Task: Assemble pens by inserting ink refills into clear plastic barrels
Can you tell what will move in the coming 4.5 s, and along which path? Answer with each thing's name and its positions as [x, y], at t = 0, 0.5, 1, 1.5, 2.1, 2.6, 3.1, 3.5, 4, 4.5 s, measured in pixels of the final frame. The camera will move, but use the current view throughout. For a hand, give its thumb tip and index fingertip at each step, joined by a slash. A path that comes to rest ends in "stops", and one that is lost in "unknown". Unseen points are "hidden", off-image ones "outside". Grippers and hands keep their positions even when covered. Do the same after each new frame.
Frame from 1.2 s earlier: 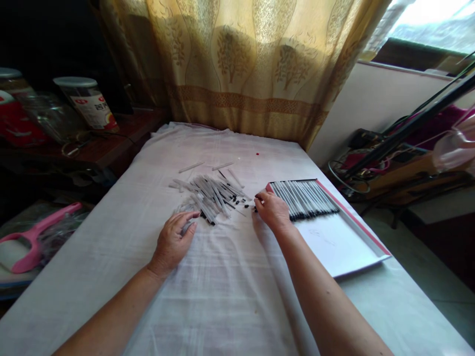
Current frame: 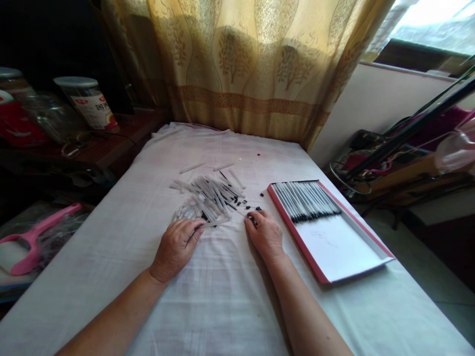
clear pen barrel: [208, 225] [206, 222] [210, 223] [218, 228] [211, 227] [213, 228] [213, 231] [215, 234] stops
black ink refill: hidden [253, 211] [246, 217] [233, 223] hidden hidden hidden hidden hidden hidden
small black pen plug: hidden hidden hidden hidden hidden [259, 210] [244, 229] [234, 234] stops
left hand: [202, 230]/[205, 224] [197, 227]/[202, 220] [199, 229]/[205, 222] [207, 235]/[210, 230] [206, 234]/[208, 228] [205, 232]/[211, 225] [205, 233]/[211, 227] [208, 235]/[214, 228] stops
right hand: [248, 217]/[247, 216] [279, 208]/[277, 210] [272, 207]/[272, 210] [240, 219]/[237, 221] [254, 216]/[251, 204] [261, 213]/[258, 210] [246, 229]/[244, 228] [237, 237]/[233, 233] [235, 235]/[231, 240] [235, 237]/[231, 241]

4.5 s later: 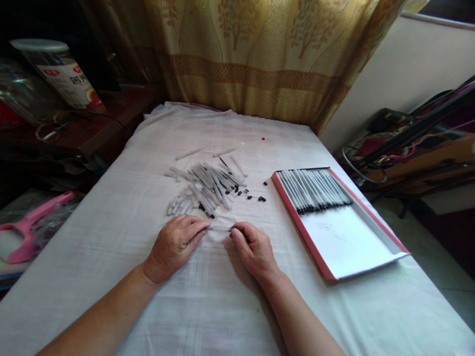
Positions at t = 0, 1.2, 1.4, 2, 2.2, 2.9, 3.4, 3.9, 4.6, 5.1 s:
clear pen barrel: [214, 227] [220, 222] [221, 223] [219, 222] [219, 223] [219, 225] [228, 215] [225, 219] [212, 230] [216, 231]
small black pen plug: [232, 229] [246, 223] [246, 224] [244, 223] [244, 225] [242, 225] [247, 221] [243, 224] [236, 232] hidden
clear pen cap: hidden hidden hidden hidden hidden hidden hidden [174, 222] [186, 227] [199, 230]
left hand: [204, 231]/[211, 224] [196, 226]/[199, 221] [196, 224]/[198, 222] [195, 223]/[197, 221] [195, 224]/[197, 220] [200, 228]/[198, 225] [173, 215]/[172, 213] [174, 227]/[173, 219] [188, 231]/[188, 227] [197, 233]/[201, 229]
right hand: [234, 231]/[230, 234] [247, 225]/[243, 222] [247, 224]/[243, 228] [246, 227]/[243, 222] [245, 227]/[241, 228] [245, 228]/[240, 226] [247, 223]/[242, 222] [244, 226]/[239, 224] [238, 234]/[232, 232] [241, 233]/[232, 230]

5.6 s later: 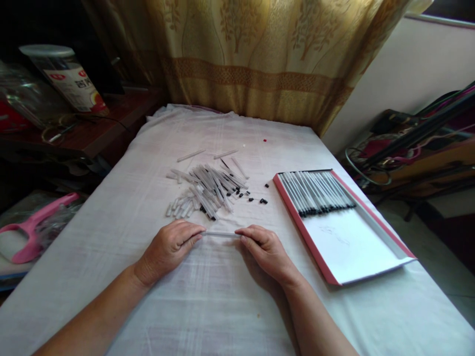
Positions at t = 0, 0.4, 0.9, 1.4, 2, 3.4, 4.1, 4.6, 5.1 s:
clear pen barrel: [220, 233] [264, 199] [313, 186] hidden hidden hidden hidden hidden hidden
clear pen cap: [203, 232] [251, 192] hidden hidden hidden hidden hidden hidden hidden
clear pen barrel: hidden hidden hidden hidden [189, 219] [191, 219] [194, 213] [201, 217] [207, 218]
black ink refill: hidden hidden hidden hidden hidden [234, 203] [254, 206] [247, 208] [223, 213]
left hand: [202, 235]/[206, 232] [194, 224]/[199, 211] [195, 224]/[201, 216] [189, 220]/[195, 215] [190, 221]/[197, 218] [192, 223]/[194, 218] [189, 220]/[192, 215] [189, 222]/[192, 217] [196, 228]/[198, 220]
right hand: [242, 236]/[232, 235] [283, 211]/[277, 203] [319, 195]/[319, 194] [307, 191]/[303, 187] [235, 209]/[234, 211] [231, 206]/[231, 203] [282, 197]/[277, 199] [276, 198]/[273, 199] [228, 218]/[222, 208]

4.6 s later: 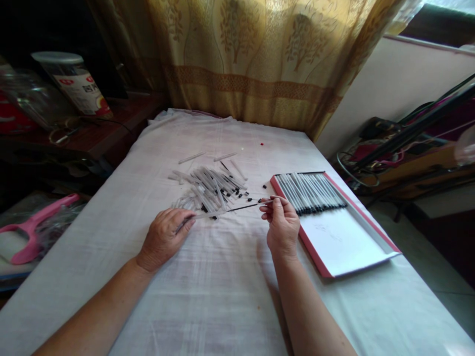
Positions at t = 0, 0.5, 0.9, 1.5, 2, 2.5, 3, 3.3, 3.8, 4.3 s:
clear pen barrel: [203, 216] [210, 216] [208, 216] [203, 219] [209, 222] [212, 223] stops
black ink refill: [247, 207] [224, 212] hidden hidden hidden hidden hidden hidden hidden hidden
small black pen plug: hidden hidden hidden [265, 202] [241, 216] [232, 223] [233, 223] [231, 227] [232, 226] [236, 222]
left hand: [193, 220]/[194, 216] [199, 226]/[200, 219] [199, 226]/[202, 219] [197, 224]/[200, 218] [200, 228]/[203, 222] [201, 229]/[205, 224] [200, 230]/[204, 225] [201, 230]/[205, 225] [201, 231]/[204, 225] [203, 231]/[203, 221]
right hand: [274, 197]/[271, 199] [230, 216]/[223, 207] [230, 219]/[228, 198] [265, 204]/[263, 202] [239, 217]/[238, 217] [234, 223]/[230, 220] [234, 225]/[230, 219] [233, 226]/[230, 231] [234, 227]/[231, 229] [238, 224]/[235, 225]

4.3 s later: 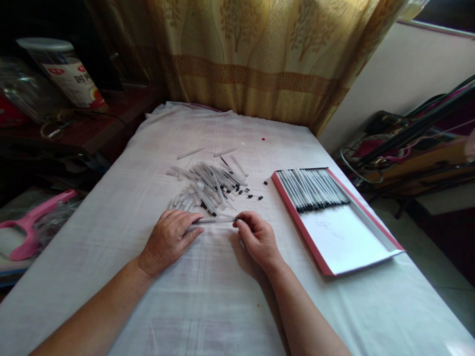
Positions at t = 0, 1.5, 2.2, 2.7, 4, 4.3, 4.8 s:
clear pen barrel: [215, 221] [217, 219] [216, 220] [217, 217] [220, 217] [222, 217] [223, 228]
small black pen plug: [236, 220] [240, 218] [240, 218] [241, 219] [243, 218] [246, 219] hidden
clear pen cap: hidden hidden hidden hidden [194, 215] [194, 216] [208, 226]
left hand: [202, 228]/[202, 218] [196, 224]/[196, 223] [199, 226]/[196, 224] [192, 214]/[192, 205] [198, 218]/[196, 213] [197, 219]/[195, 214] [206, 230]/[212, 224]
right hand: [238, 221]/[235, 222] [241, 220]/[239, 219] [238, 222]/[237, 215] [238, 220]/[237, 218] [241, 219]/[239, 218] [244, 219]/[241, 218] [237, 232]/[231, 230]

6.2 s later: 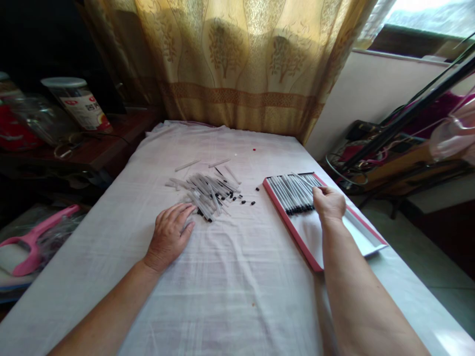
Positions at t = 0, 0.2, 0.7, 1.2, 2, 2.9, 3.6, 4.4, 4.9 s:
pile of pen parts: [205, 194] [205, 194] [205, 194] [205, 194] [206, 191] [210, 207] stops
left hand: [192, 221]/[196, 207] [192, 222]/[196, 208] [188, 218]/[189, 204] [178, 196]/[173, 182] [192, 175]/[193, 175] [191, 231]/[189, 204] [198, 233]/[205, 218] [197, 237]/[202, 227] [180, 226]/[184, 219]
right hand: [315, 189]/[314, 189] [309, 191]/[308, 191] [296, 185]/[293, 183] [239, 185]/[236, 181] [218, 163]/[220, 164] [238, 201]/[235, 196] [255, 215]/[252, 211] [262, 219]/[259, 211] [250, 218]/[248, 218]

